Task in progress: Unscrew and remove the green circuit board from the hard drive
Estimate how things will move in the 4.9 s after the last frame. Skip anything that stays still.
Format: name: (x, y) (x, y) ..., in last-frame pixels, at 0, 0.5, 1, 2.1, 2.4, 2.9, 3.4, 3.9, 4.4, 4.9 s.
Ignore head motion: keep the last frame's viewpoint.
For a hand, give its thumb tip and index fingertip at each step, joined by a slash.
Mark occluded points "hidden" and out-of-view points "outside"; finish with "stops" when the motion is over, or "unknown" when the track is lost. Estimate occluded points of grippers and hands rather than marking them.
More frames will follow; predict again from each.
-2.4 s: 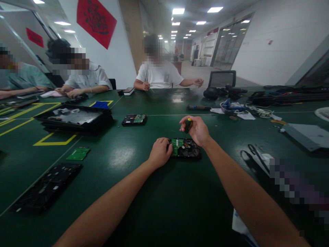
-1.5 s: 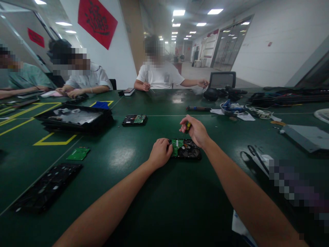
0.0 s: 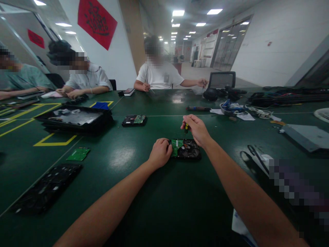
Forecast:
left hand: (171, 145)/(170, 147) (171, 145)/(170, 146) (172, 146)/(175, 144) (171, 147)/(173, 146) (171, 147)/(171, 147) (175, 151)/(178, 147) (180, 156)/(178, 147) (181, 159)/(178, 147) stops
right hand: (184, 116)/(185, 122) (189, 114)/(183, 121) (184, 116)/(182, 123) (185, 117)/(180, 123) (184, 120)/(184, 122) (181, 122)/(181, 126) (187, 117)/(179, 124) (184, 119)/(180, 125) stops

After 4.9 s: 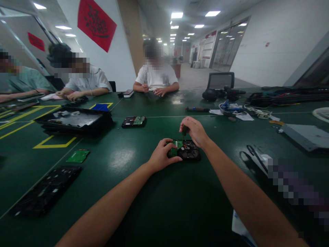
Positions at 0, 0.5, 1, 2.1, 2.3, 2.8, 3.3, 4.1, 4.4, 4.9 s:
black and yellow screwdriver: (185, 130) (187, 130) (185, 128) (185, 124) (183, 124) stops
right hand: (183, 120)/(182, 125) (185, 118)/(183, 122) (185, 118)/(181, 122) (182, 122)/(184, 116) stops

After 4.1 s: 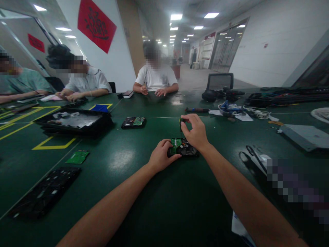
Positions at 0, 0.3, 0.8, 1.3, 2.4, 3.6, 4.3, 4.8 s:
black and yellow screwdriver: (181, 125) (183, 124) (182, 125) (184, 124) (182, 124) (180, 124) (184, 133) (185, 131)
right hand: (183, 123)/(181, 118) (183, 122)/(182, 118) (183, 122)/(182, 118) (184, 122)/(184, 117) (183, 122)/(182, 117) (178, 120)/(179, 120) (184, 132)/(182, 125) (183, 130)/(182, 124)

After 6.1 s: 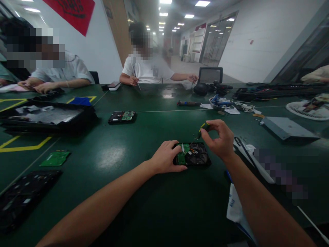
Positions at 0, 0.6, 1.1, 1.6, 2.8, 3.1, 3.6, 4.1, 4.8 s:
black hard drive with green circuit board: (191, 154) (195, 144) (193, 146) (193, 149) (192, 149) stops
left hand: (186, 169)/(182, 152) (194, 156)/(188, 141) (189, 159)/(185, 144) (188, 159)/(185, 146) (185, 158)/(185, 149) (182, 162)/(184, 147) (180, 154)/(184, 142) (180, 151)/(183, 142) (180, 150)/(183, 142)

